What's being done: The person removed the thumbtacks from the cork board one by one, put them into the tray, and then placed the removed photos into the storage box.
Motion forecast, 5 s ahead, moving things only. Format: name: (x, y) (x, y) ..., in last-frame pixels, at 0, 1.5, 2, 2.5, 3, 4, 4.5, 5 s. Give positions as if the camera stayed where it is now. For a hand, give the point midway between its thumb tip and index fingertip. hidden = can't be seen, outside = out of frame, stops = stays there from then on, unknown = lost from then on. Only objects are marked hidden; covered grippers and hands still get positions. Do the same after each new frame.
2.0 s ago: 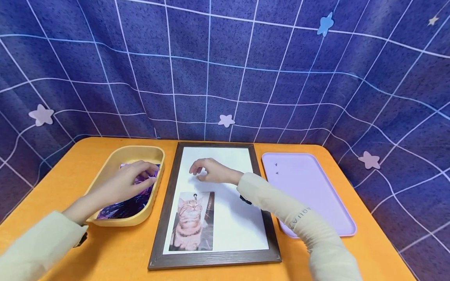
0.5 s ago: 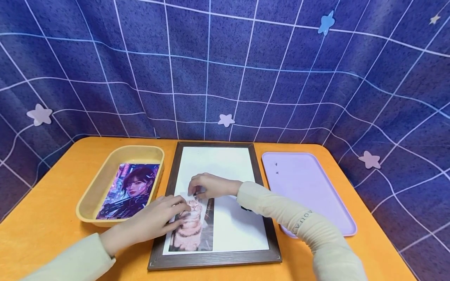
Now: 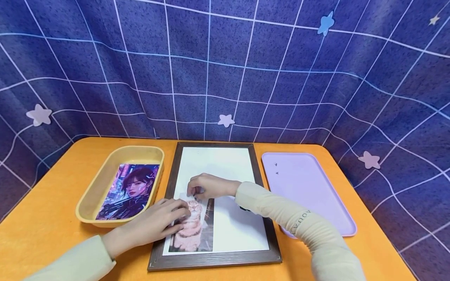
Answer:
small dark thumbtack: (194, 195) hidden hidden hidden hidden (196, 190) (210, 180) (229, 169)
right hand: (187, 197) (187, 197) (187, 197) (187, 197) (187, 197) (192, 191) (206, 181) (225, 170)

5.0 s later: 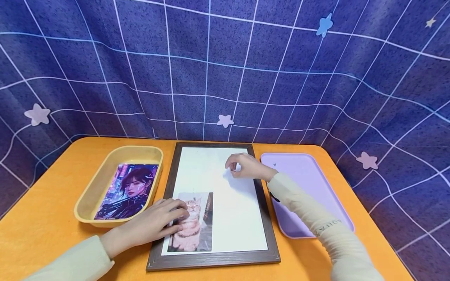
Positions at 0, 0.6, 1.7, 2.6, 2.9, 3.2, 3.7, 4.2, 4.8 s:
small dark thumbtack: (229, 169) (250, 164) (270, 166) hidden hidden hidden hidden (272, 169) (272, 169)
right hand: (224, 170) (246, 165) (266, 167) (264, 165) (259, 162) (249, 164) (232, 171) (217, 181) (206, 189)

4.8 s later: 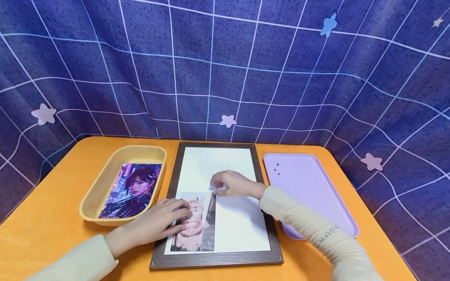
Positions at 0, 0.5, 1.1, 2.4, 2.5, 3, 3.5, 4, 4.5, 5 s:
left hand: (184, 222) (184, 222) (184, 222) (170, 191) (163, 185) (134, 167) (106, 163) (94, 169) (94, 177) (96, 178)
right hand: (209, 189) (206, 194) (204, 197) (204, 198) (204, 198) (204, 197) (205, 197) (205, 196) (206, 194) (206, 189)

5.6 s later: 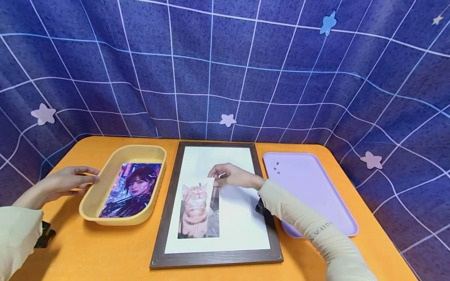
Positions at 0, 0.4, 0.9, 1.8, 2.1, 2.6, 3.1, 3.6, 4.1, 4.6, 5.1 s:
ginger cat photo: (199, 208) (198, 199) (196, 188) (171, 176) (159, 176) (141, 176) (130, 175) (131, 183) (133, 185) stops
right hand: (207, 182) (207, 174) (206, 164) (185, 154) (174, 154) (157, 153) (146, 153) (140, 159) stops

